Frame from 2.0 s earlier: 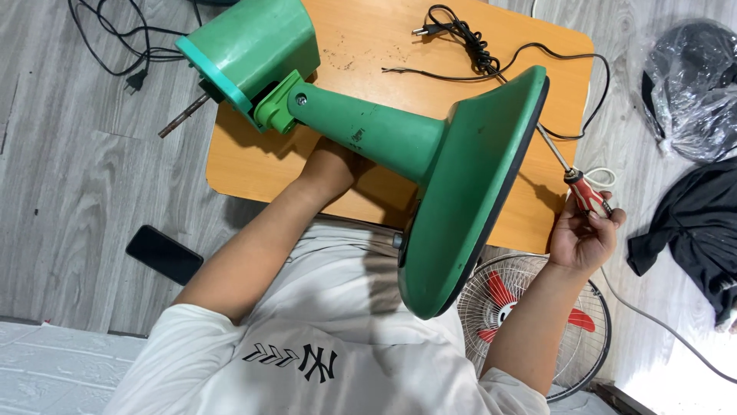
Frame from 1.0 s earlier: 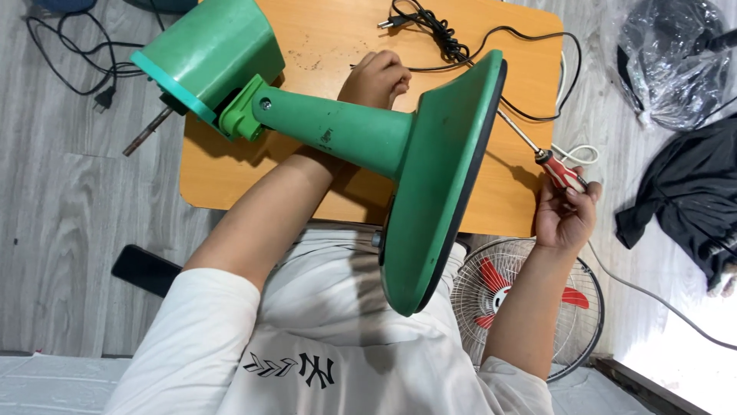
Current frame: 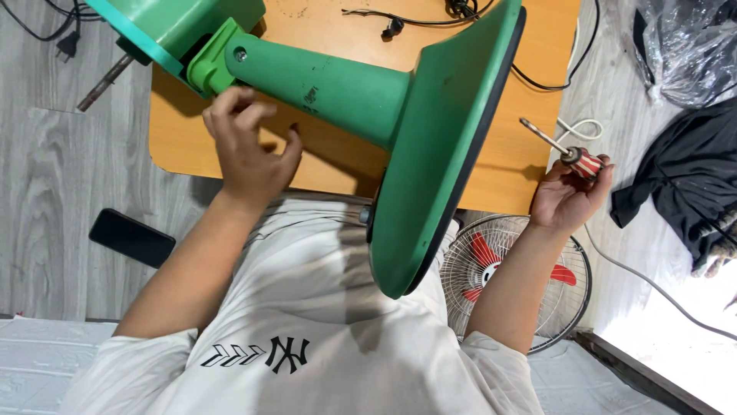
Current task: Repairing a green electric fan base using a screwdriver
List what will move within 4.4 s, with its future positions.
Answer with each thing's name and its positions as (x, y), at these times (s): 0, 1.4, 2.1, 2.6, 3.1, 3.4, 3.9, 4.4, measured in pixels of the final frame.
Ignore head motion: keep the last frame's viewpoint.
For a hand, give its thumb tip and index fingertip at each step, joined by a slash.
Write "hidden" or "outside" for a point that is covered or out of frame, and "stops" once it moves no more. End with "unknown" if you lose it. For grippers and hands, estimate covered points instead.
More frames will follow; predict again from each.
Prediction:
screwdriver with stars-and-stripes handle: (569, 156) (542, 259) (498, 237) (496, 242) (491, 239) (492, 242) (496, 243) (498, 245)
left hand: (290, 128)/(274, 112) (314, 73)/(334, 34) (380, 248)/(377, 173) (408, 238)/(405, 209) (411, 224)/(405, 197) (412, 219)/(410, 191) (415, 219)/(409, 192) (408, 212)/(411, 180)
right hand: (610, 171)/(604, 159) (598, 253)/(618, 245) (547, 234)/(562, 240) (549, 247)/(563, 251) (539, 241)/(552, 244) (539, 244)/(551, 246) (549, 246)/(561, 252) (554, 248)/(566, 253)

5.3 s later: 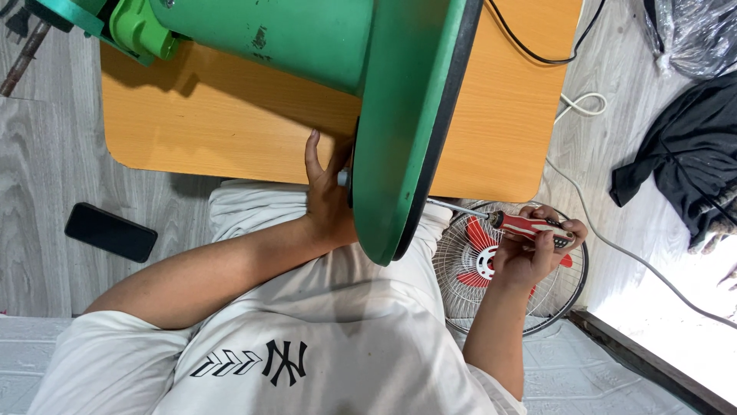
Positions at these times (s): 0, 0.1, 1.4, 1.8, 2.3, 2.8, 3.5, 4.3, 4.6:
left hand: (400, 203)/(397, 166) (399, 200)/(397, 164) (400, 205)/(391, 162) (386, 196)/(391, 159) stops
right hand: (553, 228)/(570, 229) (550, 229)/(567, 227) (548, 232)/(563, 226) (561, 230)/(566, 225) (544, 254)/(571, 252) (545, 240)/(565, 238) (540, 232)/(556, 231) (570, 250)/(568, 242) (565, 242)/(560, 230)

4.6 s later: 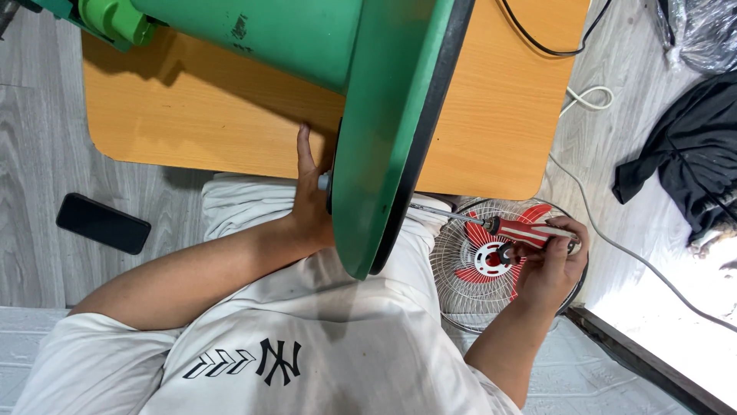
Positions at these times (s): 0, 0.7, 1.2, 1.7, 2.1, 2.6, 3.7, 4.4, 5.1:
screwdriver with stars-and-stripes handle: (492, 225) (494, 228) (495, 221) (504, 229) (441, 205) hidden (506, 227) (496, 218) (501, 219)
left hand: (382, 194)/(387, 155) (382, 196)/(380, 151) (379, 191)/(380, 151) (388, 206)/(381, 171) (397, 206)/(389, 165) (391, 196)/(389, 155) (386, 185)/(386, 144) (401, 198)/(386, 162) (384, 180)/(385, 146)
right hand: (570, 240)/(565, 228) (534, 258)/(564, 248) (546, 245)/(556, 233) (538, 236)/(533, 201) (497, 205)/(503, 201) (415, 204)/(421, 187) (553, 232)/(600, 237) (542, 224)/(580, 228) (561, 236)/(595, 225)

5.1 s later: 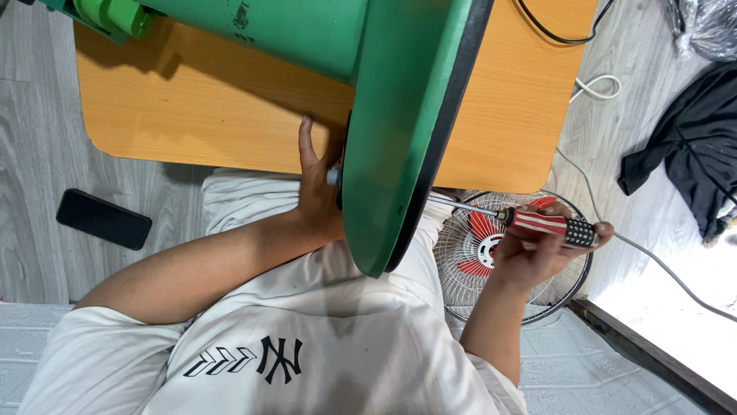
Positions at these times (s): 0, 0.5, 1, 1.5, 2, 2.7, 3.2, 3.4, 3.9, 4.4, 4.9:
green electric fan body: (320, 31) (321, 31) (324, 33) (329, 36) (329, 34) (330, 33) (328, 30) (333, 28) stops
left hand: (389, 178)/(391, 143) (388, 182)/(387, 141) (388, 183)/(389, 145) (393, 189)/(392, 145) (392, 186)/(392, 143) (395, 184)/(392, 139) (398, 182)/(395, 139) (398, 180)/(396, 137) (401, 183)/(398, 141) stops
right hand: (568, 235)/(603, 224) (551, 243)/(580, 238) (572, 211)/(555, 207) (581, 254)/(575, 221) (548, 245)/(570, 232) (564, 248)/(583, 248) (659, 257)/(608, 268) (634, 215)/(611, 197) (556, 242)/(542, 225) (555, 226)/(569, 230) (543, 232)/(533, 210)

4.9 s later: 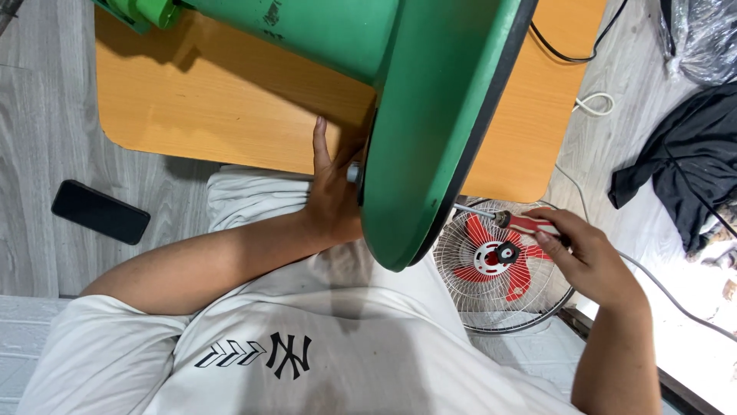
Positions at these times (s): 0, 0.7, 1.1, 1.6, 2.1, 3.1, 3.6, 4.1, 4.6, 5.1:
screwdriver with stars-and-stripes handle: (502, 219) (508, 218) (509, 212) (508, 218) (519, 214) (515, 215) (513, 210) (517, 212) (515, 217) (522, 207)
right hand: (540, 237)/(530, 215) (599, 240)/(587, 211) (587, 205)/(563, 207) (551, 248)/(573, 229) (616, 235)/(588, 208) (619, 223)/(580, 212) (559, 241)/(591, 251) (602, 214)/(586, 211) (557, 247)/(594, 265) (655, 218)/(646, 190)

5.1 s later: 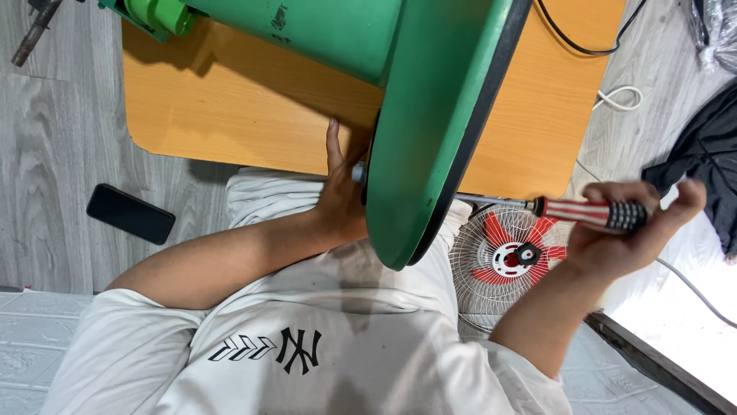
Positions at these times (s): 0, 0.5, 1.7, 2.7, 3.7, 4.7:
screwdriver with stars-and-stripes handle: (538, 206) (533, 208) (528, 222) (527, 217) (526, 209) (534, 218)
right hand: (682, 219)/(673, 189) (580, 235)/(614, 209) (568, 260)/(590, 238) (584, 226)/(585, 208) (602, 204)/(592, 193) (604, 251)/(644, 252)

